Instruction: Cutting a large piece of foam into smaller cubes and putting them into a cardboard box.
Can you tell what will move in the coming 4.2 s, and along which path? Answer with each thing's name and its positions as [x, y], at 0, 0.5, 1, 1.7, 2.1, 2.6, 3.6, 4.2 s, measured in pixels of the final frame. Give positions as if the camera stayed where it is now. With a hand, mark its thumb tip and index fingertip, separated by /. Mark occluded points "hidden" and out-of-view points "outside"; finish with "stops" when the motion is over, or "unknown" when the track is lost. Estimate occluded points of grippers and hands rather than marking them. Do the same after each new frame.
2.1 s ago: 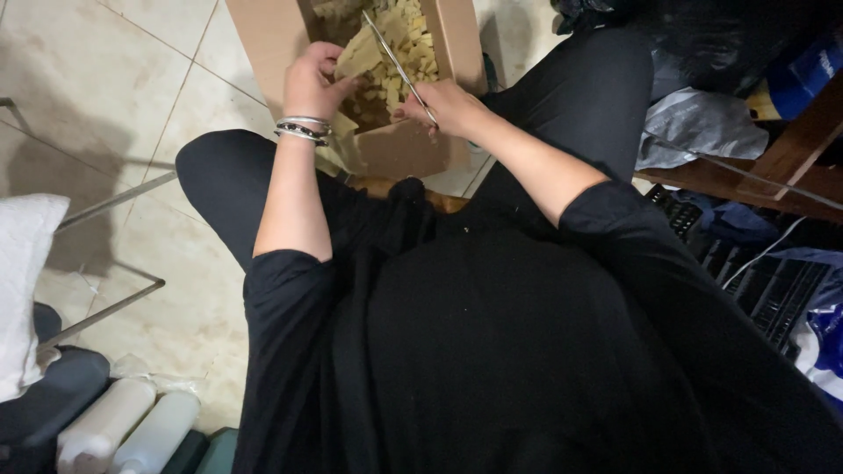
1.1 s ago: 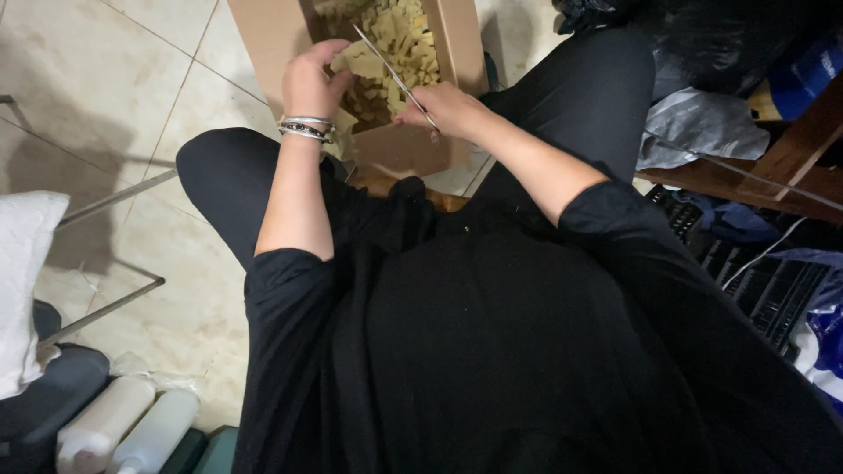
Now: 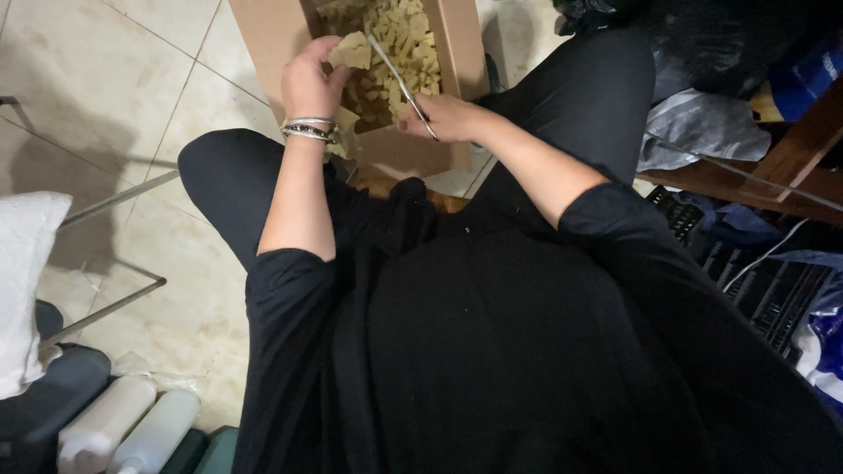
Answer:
metal scissors: [404, 88] [399, 86] [400, 86] [399, 80] [396, 106] [397, 88] [397, 75] [455, 31]
small yellow foam piece: [350, 51] [351, 63] [362, 59] [365, 55] [365, 55] [366, 65] hidden hidden
large yellow foam sheet: [344, 132] [344, 132] [344, 132] [344, 132] [344, 132] [344, 132] [368, 100] [375, 62]
left hand: [339, 74]/[339, 41] [351, 80]/[355, 47] [354, 77]/[352, 53] [363, 75]/[356, 48] [367, 74]/[356, 48] [368, 71]/[346, 48] [332, 27]/[341, 28] [376, 67]/[361, 45]
right hand: [400, 126]/[420, 124] [399, 122]/[412, 119] [400, 118]/[413, 122] [395, 115]/[408, 118] [396, 141]/[414, 133] [395, 121]/[407, 118] [389, 131]/[390, 95] [428, 48]/[421, 43]

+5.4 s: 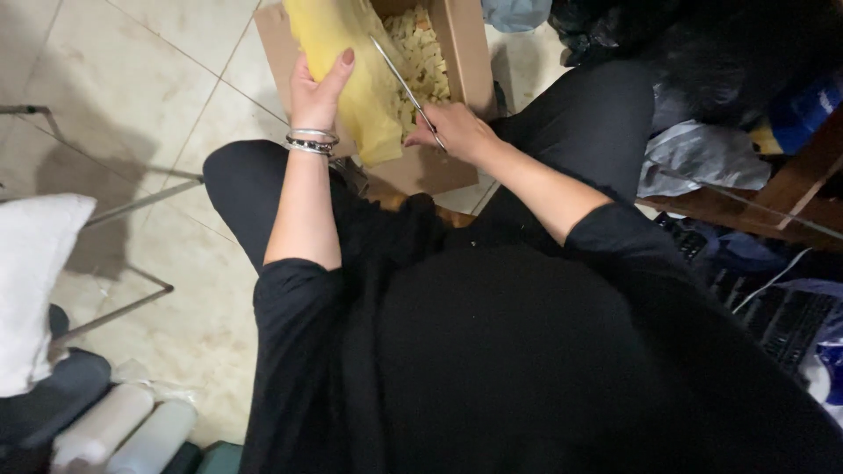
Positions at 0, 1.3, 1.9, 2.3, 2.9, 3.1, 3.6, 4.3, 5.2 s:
metal scissors: [410, 95] [407, 108] [403, 113] [406, 113] [426, 107] [431, 89] [434, 81] [420, 95] [425, 74]
large yellow foam sheet: [348, 68] [374, 103] [377, 121] [377, 120] [338, 93] [349, 101] [351, 111] [336, 100] [358, 123]
left hand: [351, 57]/[334, 44] [358, 72]/[349, 62] [386, 99]/[380, 49] [381, 96]/[370, 63] [306, 51]/[288, 34] [308, 52]/[301, 38] [316, 59]/[309, 44] [304, 51]/[283, 42] [332, 61]/[325, 59]
right hand: [405, 142]/[427, 127] [408, 156]/[431, 134] [407, 158]/[427, 144] [412, 160]/[426, 147] [433, 148]/[438, 142] [430, 125]/[436, 125] [427, 112]/[434, 126] [416, 118]/[431, 133] [411, 106]/[426, 109]

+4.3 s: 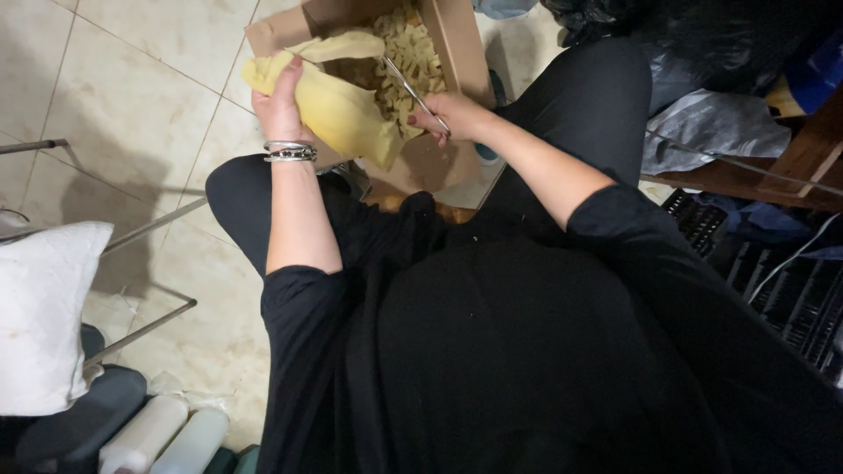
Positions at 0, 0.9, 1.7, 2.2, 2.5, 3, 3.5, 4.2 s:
metal scissors: [415, 95] [418, 73] [417, 85] [419, 81] [412, 79] [415, 95] stops
large yellow foam sheet: [333, 108] [357, 128] [352, 119] [360, 128] [357, 124] [363, 126] [365, 127] [370, 129]
left hand: [296, 64]/[277, 56] [324, 70]/[318, 69] [314, 66]/[296, 58] [331, 68]/[323, 67] [326, 68]/[309, 66] [327, 70]/[323, 66] [335, 72]/[327, 67] [343, 72]/[337, 66]
right hand: [413, 118]/[429, 132] [407, 106]/[423, 108] [412, 115]/[423, 119] [412, 110]/[422, 120] [409, 111]/[422, 118] [413, 125]/[419, 130] stops

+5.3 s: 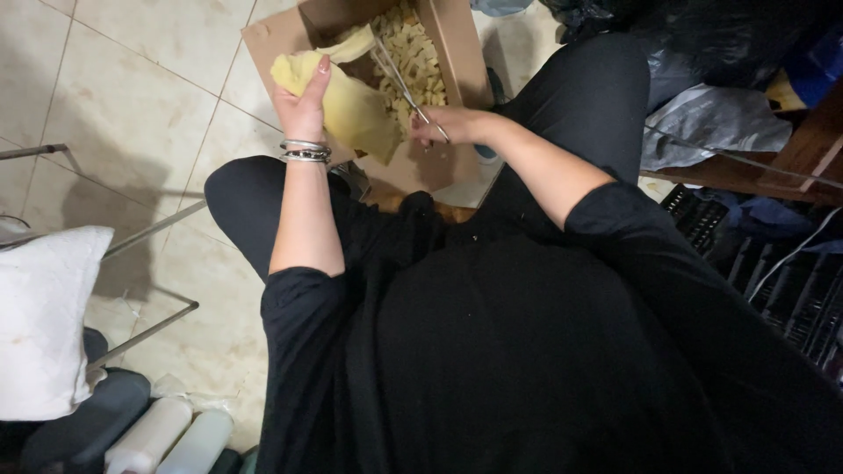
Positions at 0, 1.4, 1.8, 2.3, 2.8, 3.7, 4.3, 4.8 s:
metal scissors: [410, 96] [406, 103] [404, 90] [406, 102] [397, 112] [395, 104] [398, 99] [402, 114]
large yellow foam sheet: [346, 105] [346, 117] [349, 119] [344, 113] [345, 97] [346, 97] [351, 96] [361, 123]
left hand: [325, 64]/[312, 60] [349, 77]/[330, 64] [362, 95]/[352, 74] [351, 85]/[339, 65] [355, 85]/[352, 64] [355, 80]/[359, 68] [355, 97]/[363, 71] [360, 101]/[335, 61]
right hand: [412, 131]/[418, 138] [404, 135]/[410, 137] [400, 120]/[413, 126] [404, 125]/[419, 147] [405, 146]/[415, 156] [400, 136]/[406, 148] [396, 127]/[419, 139] [407, 163]/[423, 125]

